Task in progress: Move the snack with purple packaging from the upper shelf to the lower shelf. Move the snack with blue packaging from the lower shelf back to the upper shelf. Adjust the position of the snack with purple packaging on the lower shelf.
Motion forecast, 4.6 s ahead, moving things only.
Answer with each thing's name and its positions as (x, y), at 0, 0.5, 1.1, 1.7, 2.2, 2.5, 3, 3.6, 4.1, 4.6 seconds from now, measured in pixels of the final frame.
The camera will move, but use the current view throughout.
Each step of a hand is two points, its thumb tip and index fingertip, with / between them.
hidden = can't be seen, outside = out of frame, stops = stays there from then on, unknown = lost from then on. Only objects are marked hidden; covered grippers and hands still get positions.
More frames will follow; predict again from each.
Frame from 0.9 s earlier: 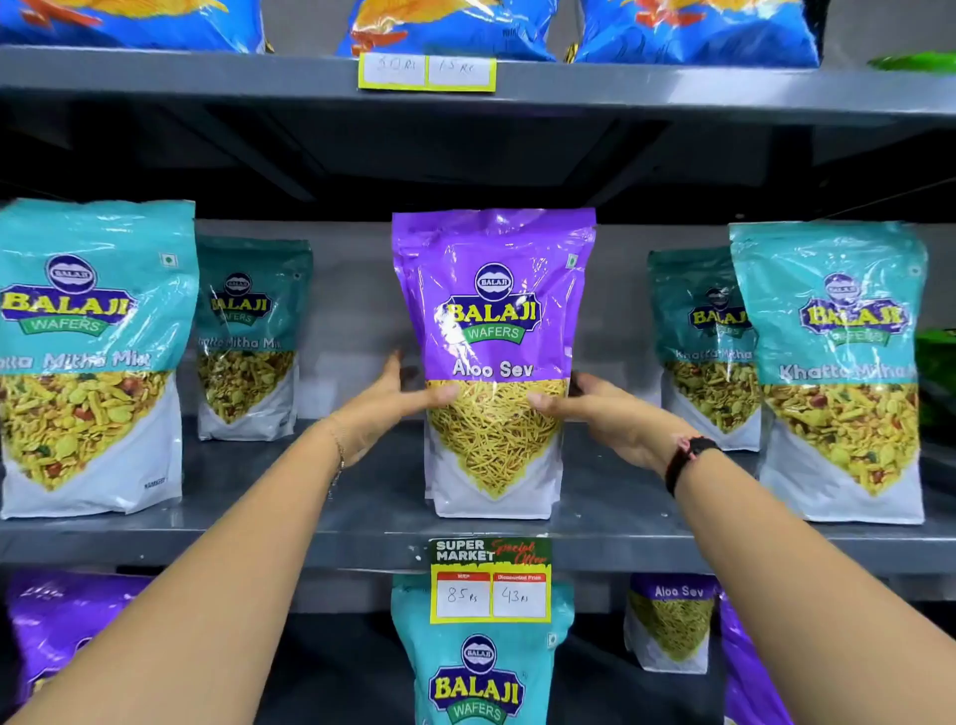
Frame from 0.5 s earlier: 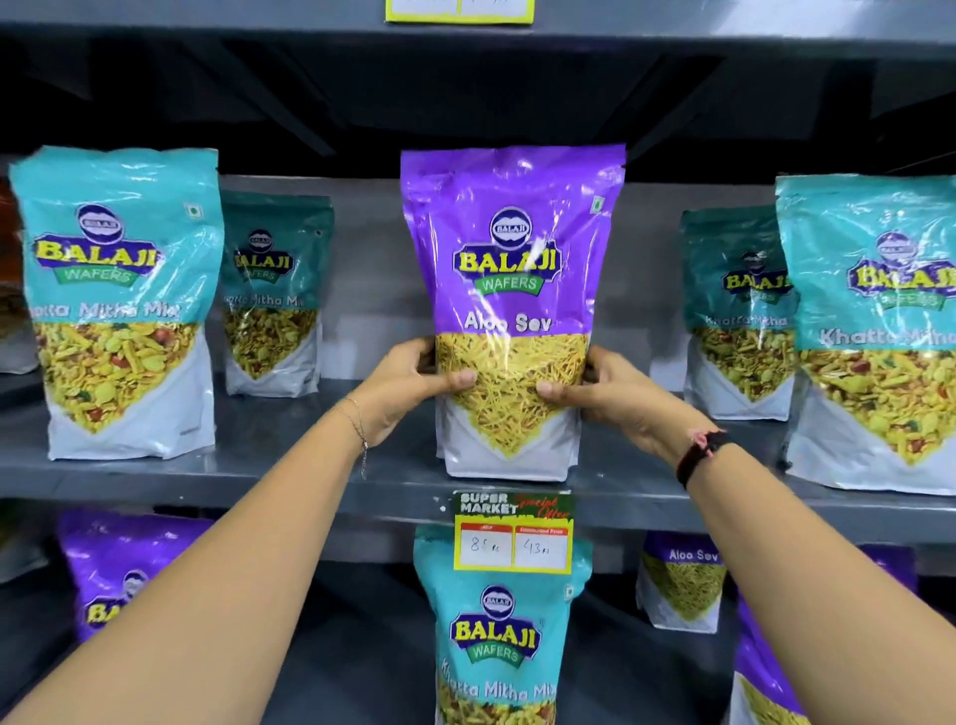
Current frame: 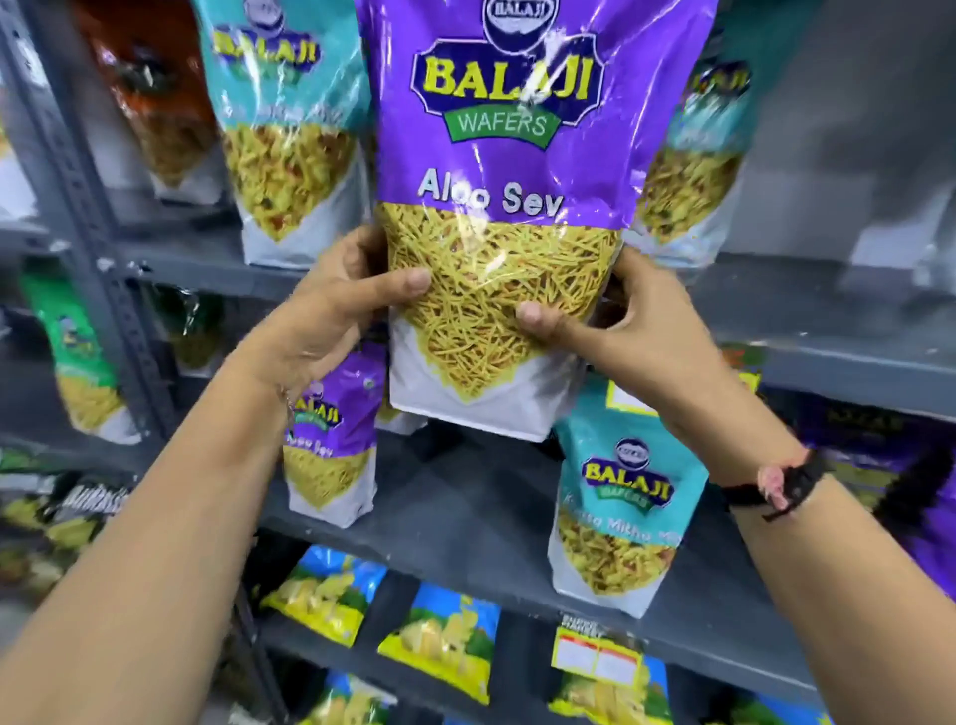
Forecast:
purple Balaji Aloo Sev pouch: (500, 179) (434, 449) (463, 449) (488, 453) (488, 453) (488, 453) (488, 453) (488, 453) (488, 453) (465, 453)
teal-blue Balaji Khatta Mitha Mix pouch: (621, 504) (621, 504) (621, 504) (621, 504) (624, 512) (645, 547) (908, 211) (744, 117) (729, 126) (729, 126)
left hand: (444, 285)/(446, 244) (407, 535)/(402, 481) (442, 507)/(440, 461) (570, 541)/(543, 478) (590, 563)/(572, 505) (601, 612)/(586, 520) (767, 381)/(704, 268) (675, 198)/(661, 178) (545, 306)/(534, 253) (457, 517)/(418, 458)
right hand: (510, 308)/(536, 260) (441, 542)/(474, 491) (472, 517)/(503, 482) (623, 551)/(681, 519) (623, 582)/(647, 536) (647, 636)/(676, 574) (828, 421)/(935, 314) (750, 193)/(766, 166) (636, 361)/(685, 296) (484, 532)/(509, 477)

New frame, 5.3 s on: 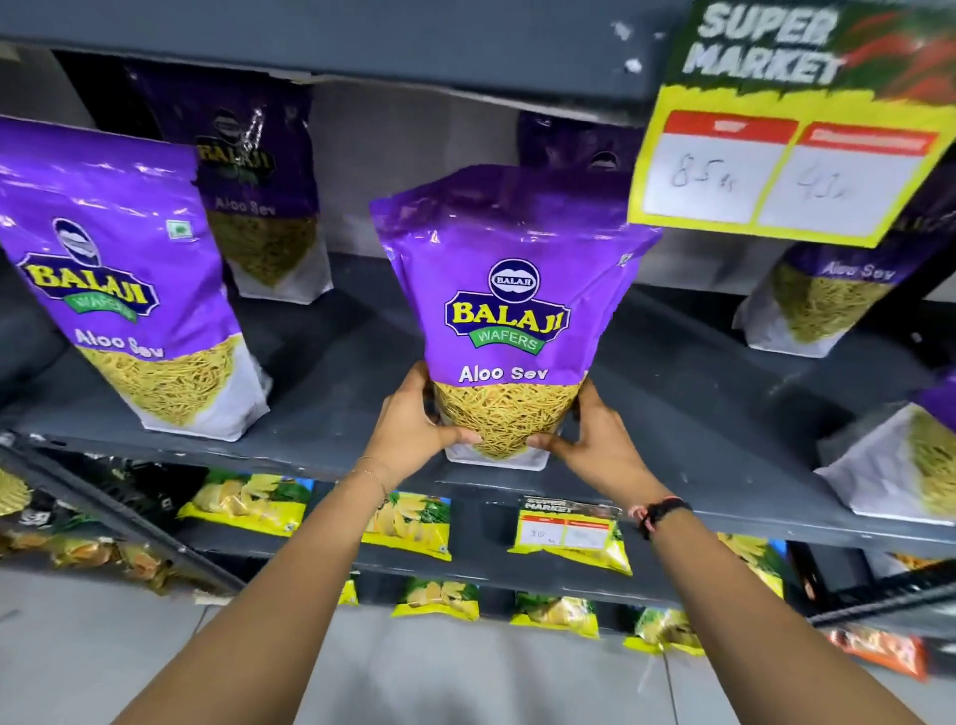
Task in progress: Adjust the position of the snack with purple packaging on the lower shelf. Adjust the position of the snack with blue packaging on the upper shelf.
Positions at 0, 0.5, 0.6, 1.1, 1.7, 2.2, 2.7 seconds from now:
purple Balaji Aloo Sev pouch: (505, 338) (598, 358) (600, 358) (594, 360) (659, 386) stops
left hand: (480, 437)/(450, 373) (571, 449)/(532, 385) (574, 452)/(532, 382) (546, 452)/(534, 395) (465, 271)/(465, 229) outside outside
right hand: (523, 434)/(550, 375) (611, 451)/(634, 391) (612, 455)/(636, 393) (610, 466)/(627, 405) (955, 287)/outside outside outside

